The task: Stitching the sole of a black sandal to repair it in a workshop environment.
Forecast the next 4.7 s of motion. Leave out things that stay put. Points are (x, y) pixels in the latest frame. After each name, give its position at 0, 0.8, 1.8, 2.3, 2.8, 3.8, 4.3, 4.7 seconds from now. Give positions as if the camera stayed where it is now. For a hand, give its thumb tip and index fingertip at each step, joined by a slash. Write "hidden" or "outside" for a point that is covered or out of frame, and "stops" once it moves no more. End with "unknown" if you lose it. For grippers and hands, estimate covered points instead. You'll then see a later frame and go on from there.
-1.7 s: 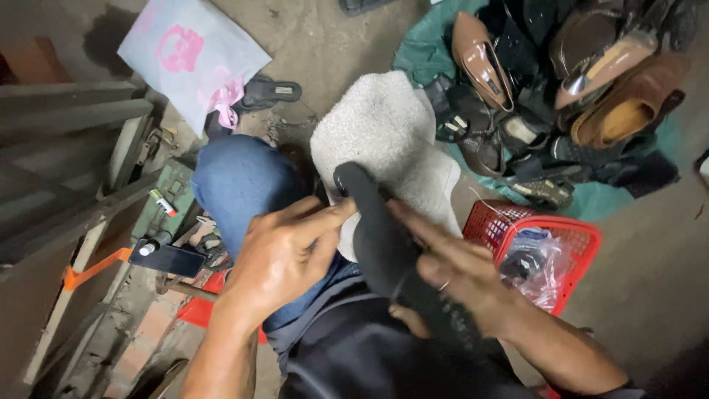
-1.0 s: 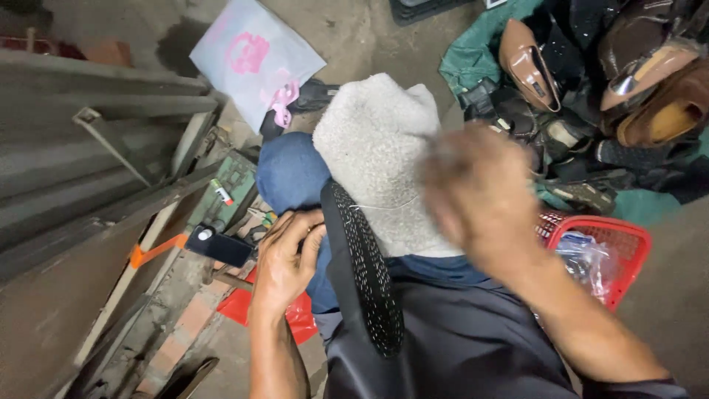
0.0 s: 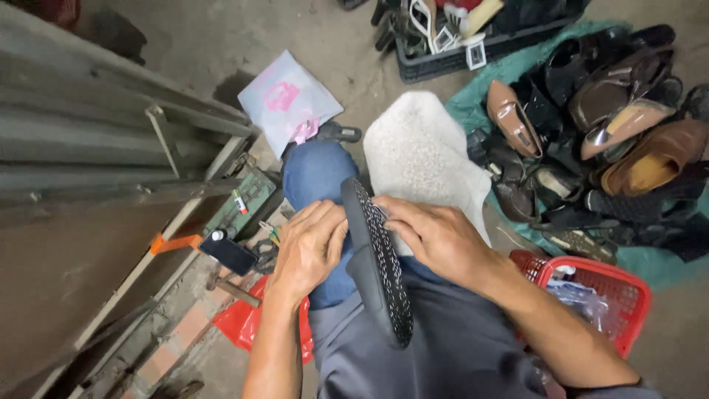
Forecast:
black slide sandal with white stitching: (377, 262) (364, 185) (377, 203) (396, 194) (443, 191) (434, 188) (384, 210) (373, 204)
stitching awl: hidden (306, 212) (341, 205) (343, 219) (361, 192) (368, 207) (359, 227) (349, 220)
white thread: (379, 211) (346, 172) (341, 175) (343, 180) (383, 158) (351, 171) (307, 202) (305, 209)
left hand: (344, 213)/(342, 235) (328, 215)/(300, 227) (347, 206)/(334, 223) (344, 205)/(335, 216) (379, 184)/(382, 186) (371, 205)/(349, 165) (349, 233)/(362, 193) (341, 221)/(354, 195)
right hand: (387, 224)/(373, 199) (381, 162)/(348, 152) (381, 268)/(394, 192) (426, 212)/(428, 178) (491, 211)/(479, 217) (471, 215)/(475, 226) (409, 276)/(418, 219) (528, 187)/(539, 201)

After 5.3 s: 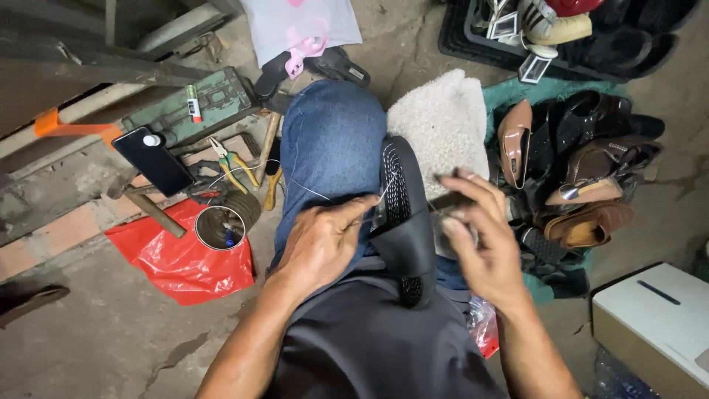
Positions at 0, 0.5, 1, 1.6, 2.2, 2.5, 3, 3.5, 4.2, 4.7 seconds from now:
black slide sandal with white stitching: (405, 221) (417, 223) (475, 226) (507, 215) (510, 214) (511, 216) (474, 245) (426, 266) (420, 263) (409, 241)
stitching awl: (366, 218) (382, 227) (376, 199) (449, 214) (450, 211) (451, 209) (439, 202) hidden hidden hidden
white thread: (316, 194) (326, 191) (410, 191) (410, 191) (410, 191) (410, 191) (410, 191) (410, 191) (467, 232) (432, 214)
left hand: (354, 216)/(382, 197) (365, 230)/(393, 196) (363, 220)/(377, 193) (416, 236)/(445, 214) (421, 235)/(451, 212) (420, 233)/(453, 210) (416, 226)/(448, 202) (412, 213)/(421, 212) (409, 212)/(399, 223) (414, 192)/(394, 207)
right hand: (445, 218)/(448, 223) (474, 255)/(468, 265) (543, 244)/(536, 229) (584, 219)/(570, 216) (587, 223)/(573, 211) (589, 224)/(577, 213) (487, 287)/(481, 243) (428, 342)/(477, 242) (479, 263)/(469, 257) (451, 218)/(445, 184)

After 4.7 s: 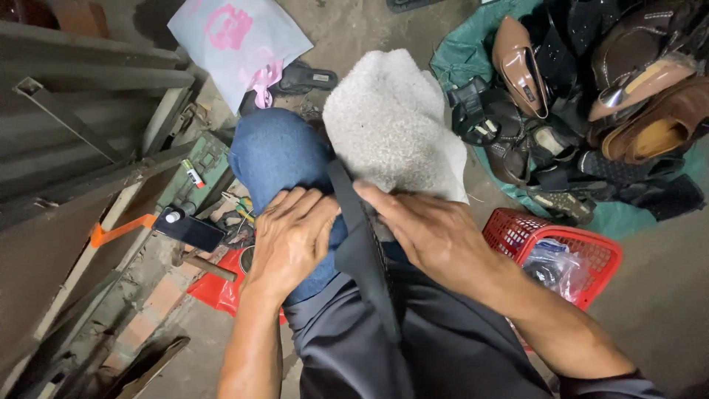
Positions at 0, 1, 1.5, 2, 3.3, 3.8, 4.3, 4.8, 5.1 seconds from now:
black slide sandal with white stitching: (363, 249) (372, 241) (348, 234) (365, 224) (387, 210) (376, 218) (374, 223) (375, 218) (370, 218)
stitching awl: hidden (297, 228) (296, 229) (293, 233) (355, 198) (354, 208) (353, 218) (351, 228) (355, 233)
white thread: (361, 221) (319, 204) (322, 205) (326, 220) (356, 177) (269, 238) (299, 221) (440, 205) (454, 202)
left hand: (337, 206)/(331, 224) (319, 225)/(283, 241) (307, 228)/(291, 237) (312, 221)/(307, 216) (339, 192)/(342, 175) (184, 301)/(181, 309) (181, 291)/(179, 296) (328, 223)/(339, 193) (335, 220)/(346, 199)
right hand: (387, 217)/(361, 188) (413, 232)/(391, 214) (417, 212)/(411, 234) (406, 328)/(408, 197) (433, 242)/(415, 214) (404, 274)/(402, 216) (421, 278)/(426, 207) (532, 202)/(508, 198) (522, 171)/(521, 186)

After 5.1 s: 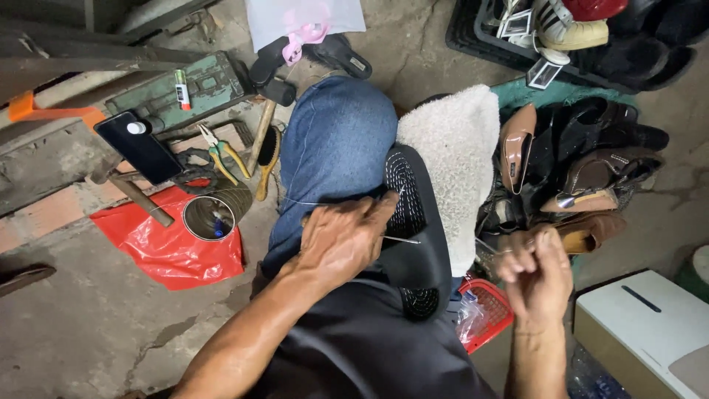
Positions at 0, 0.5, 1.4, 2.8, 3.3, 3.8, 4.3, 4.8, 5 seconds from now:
black slide sandal with white stitching: (417, 231) (416, 231) (482, 237) (449, 254) (407, 270) (418, 269) (403, 256) (416, 248) (410, 243)
stitching awl: (390, 237) (383, 239) (429, 223) (420, 214) hidden hidden hidden (379, 210) (318, 216)
white thread: (487, 245) (334, 199) (334, 199) (334, 199) (334, 199) (422, 235) (405, 217) (380, 198) (353, 201)
left hand: (375, 218)/(392, 202) (361, 230)/(390, 195) (391, 251)/(423, 223) (392, 237)/(431, 217) (370, 225)/(392, 229) (394, 221)/(394, 227) (401, 218)/(386, 231) (398, 220)/(359, 218) (352, 229)/(301, 234)
right hand: (544, 241)/(534, 251) (541, 235)/(561, 222) (543, 265)/(541, 273) (465, 312)/(480, 264) (449, 381)/(447, 278) (491, 286)/(468, 284) (440, 230)/(432, 210) (454, 236)/(429, 205) (453, 228)/(424, 197)

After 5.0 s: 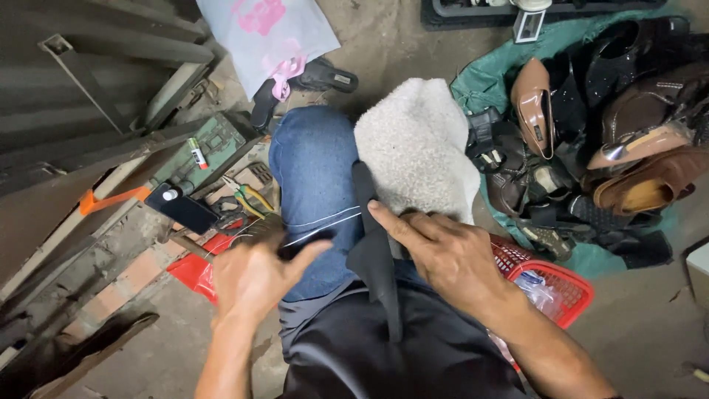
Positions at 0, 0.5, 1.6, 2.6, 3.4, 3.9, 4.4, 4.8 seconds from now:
black slide sandal with white stitching: (377, 250) (389, 243) (396, 238) (401, 241) (400, 241) (448, 224) (461, 223) (461, 222)
stitching awl: (294, 242) (320, 235) (373, 227) hidden (373, 249) (345, 245) (398, 230) (400, 228)
white thread: (329, 219) (338, 220) (282, 235) (303, 242) (269, 244) (339, 236) stops
left hand: (323, 248)/(287, 260) (328, 237)/(313, 254) (354, 215)/(350, 213) (200, 256)/(193, 251) (348, 245)/(367, 222) (335, 271)/(341, 238) (372, 263)/(392, 232) (377, 261)/(396, 231)
right hand: (413, 227)/(373, 206) (438, 271)/(428, 254) (421, 312)/(426, 265) (534, 253)/(532, 288) (506, 256)/(497, 280) (507, 251)/(509, 259) (530, 242)/(523, 249) (530, 240)/(523, 244)

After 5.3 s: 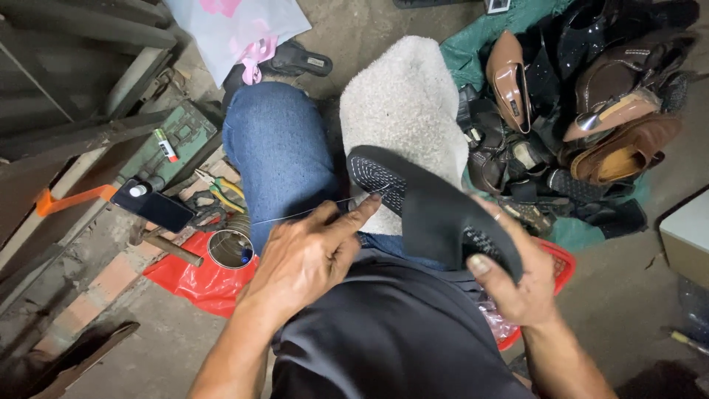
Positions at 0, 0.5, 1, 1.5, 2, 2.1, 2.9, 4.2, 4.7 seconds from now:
black slide sandal with white stitching: (434, 213) (403, 233) (378, 249) (377, 251) (365, 235) (363, 231) (367, 230) (385, 216) (398, 198)
stitching awl: (369, 197) hidden hidden hidden hidden hidden (303, 219) (316, 206) (357, 248)
white thread: (305, 212) (335, 211) (365, 210) (393, 208) (377, 197) (374, 195) (365, 192) (339, 189) (333, 198)
left hand: (352, 238)/(376, 197) (356, 215)/(371, 204) (342, 225)/(351, 218) (337, 222)/(362, 213) (330, 214)/(355, 203) (328, 210)/(346, 204) (330, 224)/(287, 216) (330, 204)/(323, 171) (352, 227)/(337, 246)
right hand: (474, 263)/(478, 205) (402, 299)/(428, 237) (438, 214)/(444, 198) (425, 244)/(405, 252) (388, 212)/(378, 192) (392, 209)/(379, 199) (391, 198)/(381, 181) (397, 301)/(412, 208) (442, 235)/(447, 255)

